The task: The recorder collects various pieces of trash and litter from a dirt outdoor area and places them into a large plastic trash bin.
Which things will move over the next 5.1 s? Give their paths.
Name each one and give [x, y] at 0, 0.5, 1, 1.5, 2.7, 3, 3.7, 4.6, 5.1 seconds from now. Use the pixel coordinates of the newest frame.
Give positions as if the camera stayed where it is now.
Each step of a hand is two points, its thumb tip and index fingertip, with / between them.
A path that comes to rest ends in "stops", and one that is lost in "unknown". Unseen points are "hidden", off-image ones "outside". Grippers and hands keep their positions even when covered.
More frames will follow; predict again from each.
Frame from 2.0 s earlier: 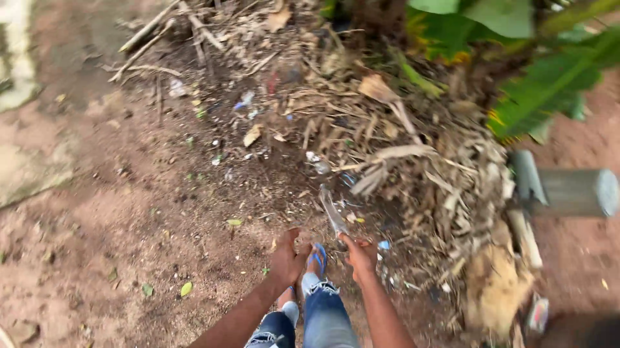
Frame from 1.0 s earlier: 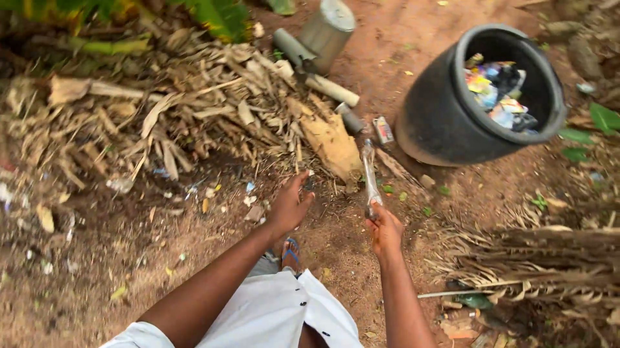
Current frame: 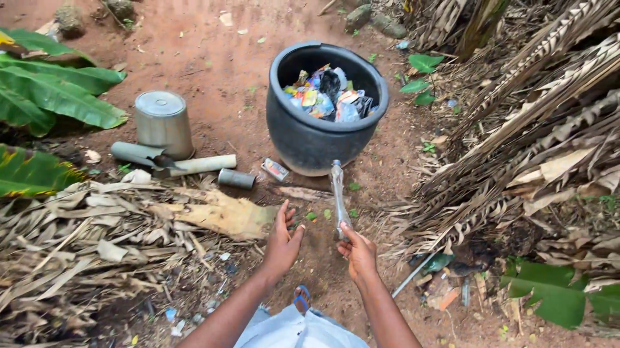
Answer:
crushed clear plastic bottle: [339, 198] [343, 151] [336, 101] stops
left hand: [301, 227]/[285, 201] [337, 164]/[322, 142] [348, 91]/[345, 83] [405, 77]/[402, 86] [463, 5]/[464, 4] [470, 9]/[469, 11] [481, 8]/[480, 11] [465, 54]/[463, 56] [463, 58]/[461, 60]
right hand: [345, 228]/[343, 229] [360, 148]/[360, 160] [368, 97]/[368, 96] [427, 112]/[426, 111] [475, 40]/[475, 39] [474, 36]/[475, 36] [475, 41]/[477, 42] [470, 89]/[474, 91] [474, 86]/[464, 91]

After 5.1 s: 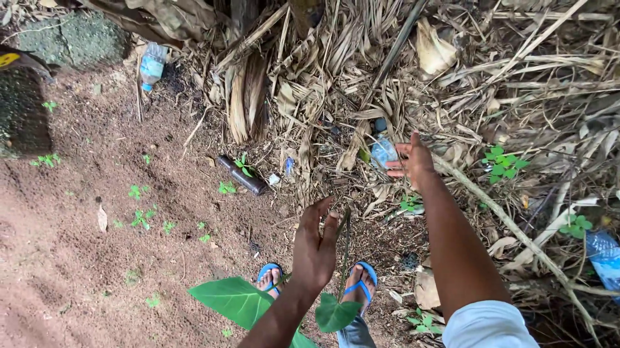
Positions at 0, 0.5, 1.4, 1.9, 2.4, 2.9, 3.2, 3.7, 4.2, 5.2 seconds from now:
crumpled light blue plastic sachet: [384, 154] [381, 155] [429, 184] outside outside hidden hidden hidden hidden hidden
left hand: [331, 216]/[328, 200] [344, 209]/[342, 194] [347, 281]/[337, 248] outside unknown
right hand: [416, 131]/[395, 146] [409, 130]/[392, 143] [423, 210]/[438, 197] outside unknown

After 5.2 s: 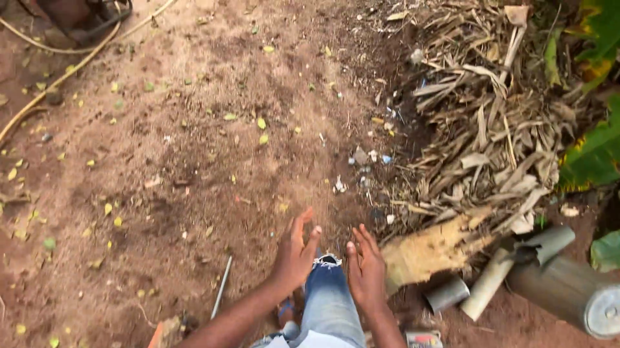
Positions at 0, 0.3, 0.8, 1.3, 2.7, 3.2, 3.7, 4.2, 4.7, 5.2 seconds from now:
left hand: [316, 231]/[308, 211] [328, 146]/[321, 137] outside outside outside outside outside outside outside outside
right hand: [352, 244]/[355, 230] [347, 150]/[353, 137] outside outside outside outside outside outside outside outside

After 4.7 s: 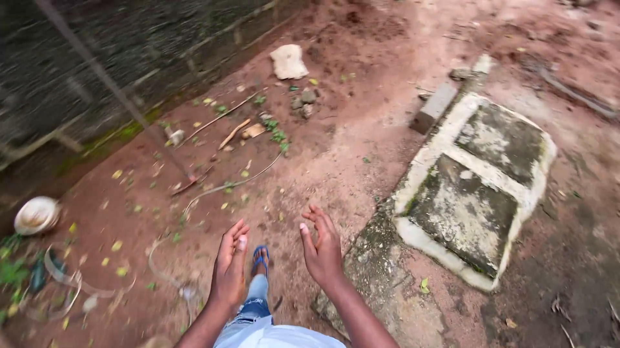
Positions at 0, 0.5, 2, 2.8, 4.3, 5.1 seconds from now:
small black and yellow wrapper: hidden hidden [424, 94] [424, 94] [480, 29] [437, 47]
left hand: [243, 236]/[244, 221] [320, 98]/[322, 96] outside [439, 20]/[439, 20] [486, 2]/[488, 4] outside/[482, 5]
right hand: [305, 227]/[306, 216] [367, 126]/[369, 125] outside [435, 50]/[436, 52] [489, 20]/[491, 23] [443, 35]/[446, 44]

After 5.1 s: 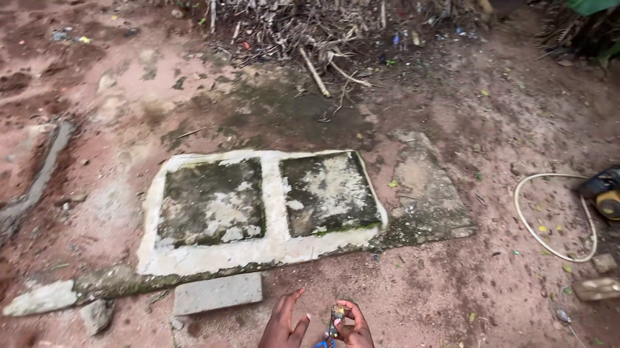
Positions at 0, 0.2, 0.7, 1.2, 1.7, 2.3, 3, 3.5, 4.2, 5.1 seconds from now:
small black and yellow wrapper: [337, 316] [384, 297] [494, 272] [600, 245] outside outside [593, 58] [590, 3] outside outside
left hand: [307, 316]/[302, 289] [373, 292]/[366, 270] [481, 230]/[476, 214] [595, 177]/[594, 166] outside outside/[614, 79] [615, 10]/[606, 7] outside outside outside
right hand: [336, 320]/[339, 302] [384, 302]/[391, 284] [498, 267]/[506, 259] [598, 235]/[617, 242] outside outside [602, 47]/[602, 53] outside outside outside

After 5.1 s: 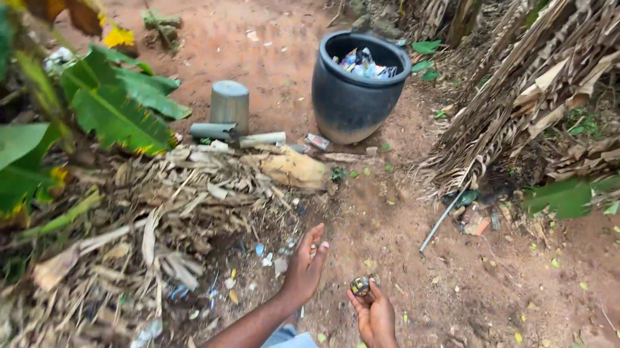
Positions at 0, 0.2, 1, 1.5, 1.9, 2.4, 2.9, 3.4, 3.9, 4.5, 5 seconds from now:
small black and yellow wrapper: [360, 286] [365, 240] hidden hidden hidden hidden hidden hidden hidden hidden hidden
left hand: [324, 244]/[320, 227] [339, 186]/[334, 171] outside [318, 85]/[319, 84] [244, 227]/[238, 221] outside outside unknown
right hand: [373, 283]/[367, 282] [376, 238]/[371, 238] [405, 27]/[398, 36] [349, 112]/[350, 116] [273, 209]/[270, 208] outside outside unknown

